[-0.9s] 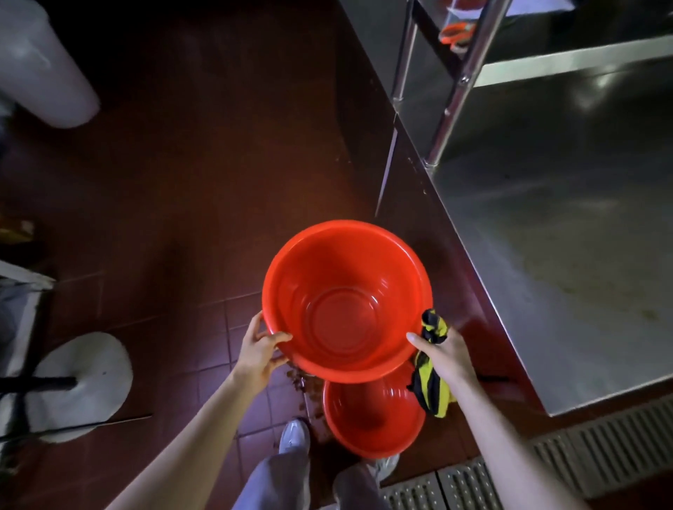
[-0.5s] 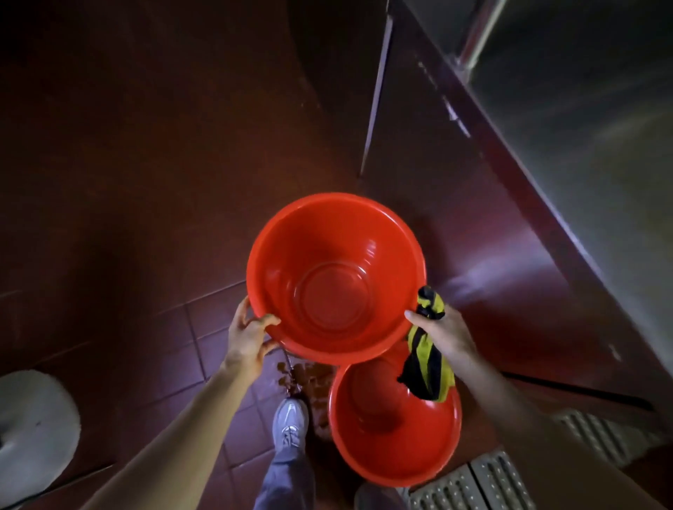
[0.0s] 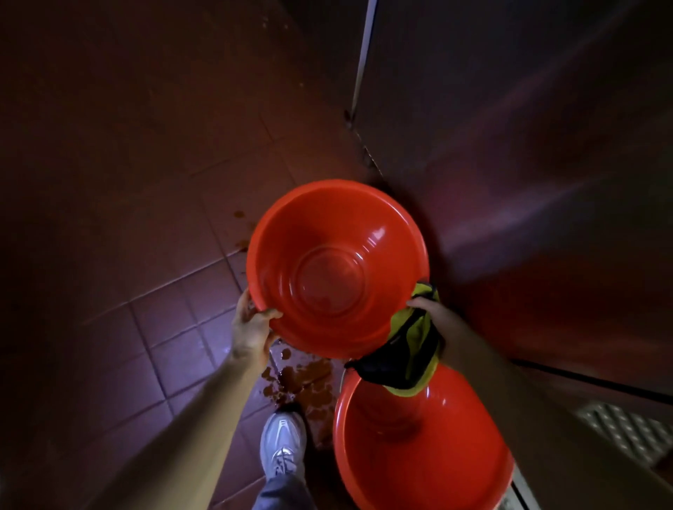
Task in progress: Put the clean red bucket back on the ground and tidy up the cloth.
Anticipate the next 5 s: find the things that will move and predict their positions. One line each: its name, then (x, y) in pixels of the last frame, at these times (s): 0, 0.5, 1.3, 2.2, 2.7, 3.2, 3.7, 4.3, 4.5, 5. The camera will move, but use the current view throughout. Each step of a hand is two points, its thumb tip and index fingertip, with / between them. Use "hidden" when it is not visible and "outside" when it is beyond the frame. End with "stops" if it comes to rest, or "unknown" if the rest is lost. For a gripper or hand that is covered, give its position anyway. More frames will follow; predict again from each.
red plastic bucket: (336, 268) (349, 263) (350, 268) stops
left hand: (281, 318)/(264, 285) (299, 304)/(271, 274) unknown
right hand: (401, 307)/(400, 309) (420, 307)/(414, 316) unknown

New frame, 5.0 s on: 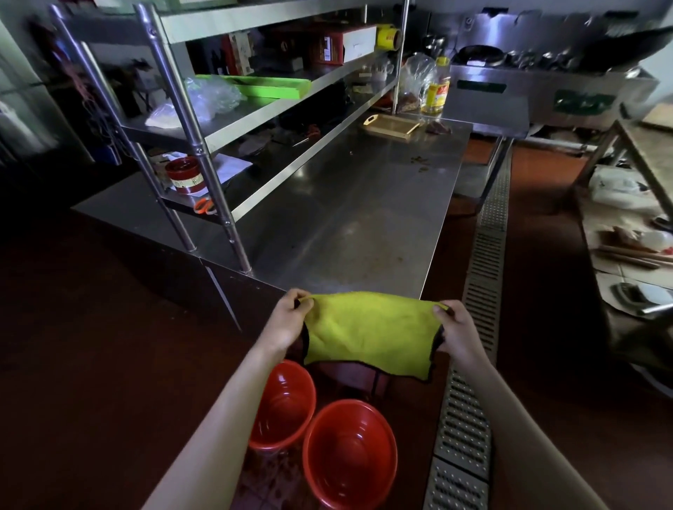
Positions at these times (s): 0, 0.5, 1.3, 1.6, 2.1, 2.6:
yellow and black cloth: (371, 332) (344, 340) (329, 366) (361, 362) (392, 319) (397, 300)
left hand: (311, 302)/(313, 305) (338, 339)/(343, 341) (303, 333)/(314, 332) (348, 344)/(333, 313) (380, 321)/(381, 290) (385, 302)/(390, 281)
right hand: (434, 308)/(433, 310) (347, 359)/(344, 349) (351, 353)/(345, 358) (379, 327)/(372, 328) (405, 326)/(399, 298) (405, 315)/(408, 284)

